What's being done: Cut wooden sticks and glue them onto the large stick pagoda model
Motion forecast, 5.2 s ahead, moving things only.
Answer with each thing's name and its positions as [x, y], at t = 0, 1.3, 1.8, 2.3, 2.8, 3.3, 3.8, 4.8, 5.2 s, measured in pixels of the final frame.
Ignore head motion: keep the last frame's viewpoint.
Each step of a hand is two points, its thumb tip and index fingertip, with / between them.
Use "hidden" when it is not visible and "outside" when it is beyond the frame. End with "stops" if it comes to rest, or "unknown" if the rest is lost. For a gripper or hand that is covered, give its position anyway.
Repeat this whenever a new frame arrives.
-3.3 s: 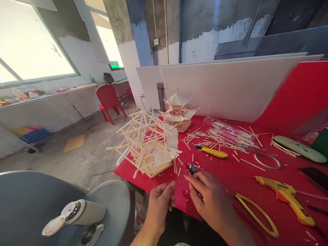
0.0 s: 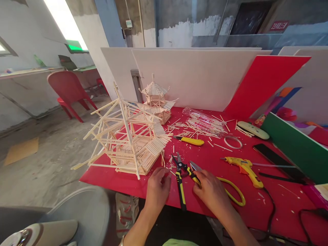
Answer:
short wooden stick piece: hidden hidden hidden hidden hidden hidden hidden [167, 174] [172, 179]
left hand: [168, 174]/[172, 174] [175, 160]/[176, 162] [156, 160]/[154, 163] [151, 153]/[150, 160] [153, 152]/[149, 155] [153, 152]/[148, 156] [154, 151]/[149, 155] [172, 179]/[170, 176] [177, 184]/[172, 179]
right hand: [200, 183]/[195, 172] [201, 176]/[196, 173] [180, 179]/[174, 175] [180, 185]/[173, 185] [179, 189]/[172, 189] [179, 189]/[172, 189] [179, 190]/[172, 189] [216, 181]/[211, 176] [229, 199]/[218, 177]

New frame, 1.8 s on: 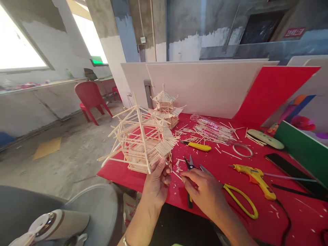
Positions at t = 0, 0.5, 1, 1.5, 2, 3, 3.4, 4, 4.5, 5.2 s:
scissors with red and yellow handles: [229, 192] [229, 192] [229, 192] [229, 192] [229, 192] [229, 192] [225, 187] [210, 196] [194, 193] [192, 193]
short wooden stick piece: hidden hidden hidden hidden hidden [174, 173] [179, 178] [179, 180] hidden hidden
left hand: [166, 158]/[163, 161] [161, 151]/[160, 159] [163, 151]/[158, 154] [163, 151]/[158, 154] [163, 150]/[159, 154] [179, 177]/[177, 175] [183, 182]/[179, 179] [181, 184]/[179, 179] [182, 187]/[180, 188] [181, 187]/[180, 187]
right hand: [187, 178]/[181, 175] [186, 185]/[180, 185] [185, 189]/[179, 189] [185, 189]/[179, 189] [186, 190]/[179, 189] [223, 186]/[218, 181] [238, 207]/[226, 183] [203, 211]/[205, 190] [187, 210]/[190, 185] [186, 211]/[189, 185]

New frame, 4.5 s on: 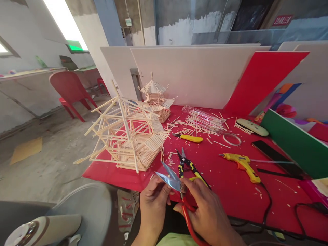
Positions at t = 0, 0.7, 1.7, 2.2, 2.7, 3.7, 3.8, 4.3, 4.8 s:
scissors with red and yellow handles: [183, 192] [182, 191] [186, 187] [189, 187] [188, 193] [187, 193] [187, 193] [188, 192] [189, 190]
left hand: [173, 184]/[170, 185] [172, 183]/[171, 184] [174, 183]/[171, 185] [167, 177]/[161, 178] [169, 182]/[162, 189] [166, 185]/[159, 187] stops
right hand: [179, 204]/[181, 180] [178, 206]/[180, 180] [179, 206]/[181, 180] [183, 200]/[185, 178] [182, 205]/[182, 182] [186, 198]/[180, 180] [187, 199]/[180, 181] [189, 195]/[181, 179] [188, 195]/[181, 178]

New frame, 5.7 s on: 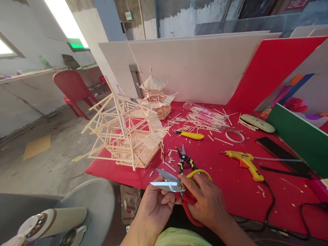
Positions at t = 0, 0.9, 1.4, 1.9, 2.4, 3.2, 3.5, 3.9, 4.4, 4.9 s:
scissors with red and yellow handles: [184, 189] [185, 189] [188, 185] [185, 186] [185, 185] [184, 185] [184, 186] [206, 180] [220, 180] [220, 180]
yellow hot glue gun: [245, 160] [245, 160] [245, 160] [245, 160] [245, 160] [245, 160] [245, 160] [245, 160] [246, 161] [219, 152]
short wooden stick piece: hidden hidden [165, 173] [166, 172] [168, 172] [168, 172] [168, 172] [168, 172] [157, 161] hidden
left hand: [166, 179]/[159, 183] [165, 178]/[160, 182] [170, 177]/[166, 177] [172, 180]/[170, 178] [171, 180]/[170, 180] [170, 180]/[171, 184] [170, 182]/[171, 185] [171, 178]/[168, 174] [161, 166]/[158, 164] [150, 152]/[146, 154]
right hand: [188, 191]/[179, 175] [188, 191]/[182, 176] [184, 197]/[184, 173] [181, 193]/[181, 174] [185, 191]/[181, 172] [189, 195]/[179, 173] [190, 195]/[180, 175] [204, 182]/[204, 168] [249, 174]/[251, 167] unknown

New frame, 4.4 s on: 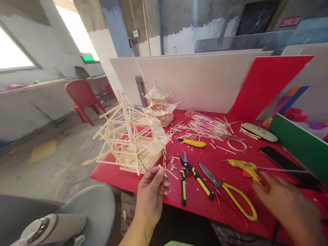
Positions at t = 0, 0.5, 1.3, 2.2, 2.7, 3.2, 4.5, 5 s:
yellow hot glue gun: [248, 170] [220, 160] [163, 139] [154, 143] [153, 144] [152, 145] [171, 147] [199, 151]
left hand: [164, 172]/[161, 171] [154, 158]/[150, 160] [152, 159]/[147, 158] [150, 157]/[148, 157] [147, 158]/[147, 158] [148, 157]/[147, 158] [148, 159]/[146, 159] [150, 156]/[147, 157]

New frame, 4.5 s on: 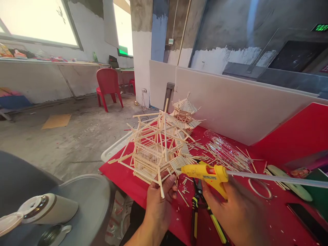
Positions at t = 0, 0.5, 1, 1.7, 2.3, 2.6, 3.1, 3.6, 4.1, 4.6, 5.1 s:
yellow hot glue gun: [211, 175] [233, 187] [246, 199] [269, 219] stops
left hand: [177, 177]/[169, 173] [179, 174]/[171, 170] [179, 170]/[171, 170] [179, 168]/[171, 170] [177, 168]/[171, 169] [177, 168]/[171, 169] [177, 169]/[174, 165] [178, 170]/[174, 165] [177, 171]/[173, 164] [178, 171]/[173, 164] [177, 169]/[170, 167]
right hand: [207, 182]/[215, 179] [223, 197]/[235, 193] unknown

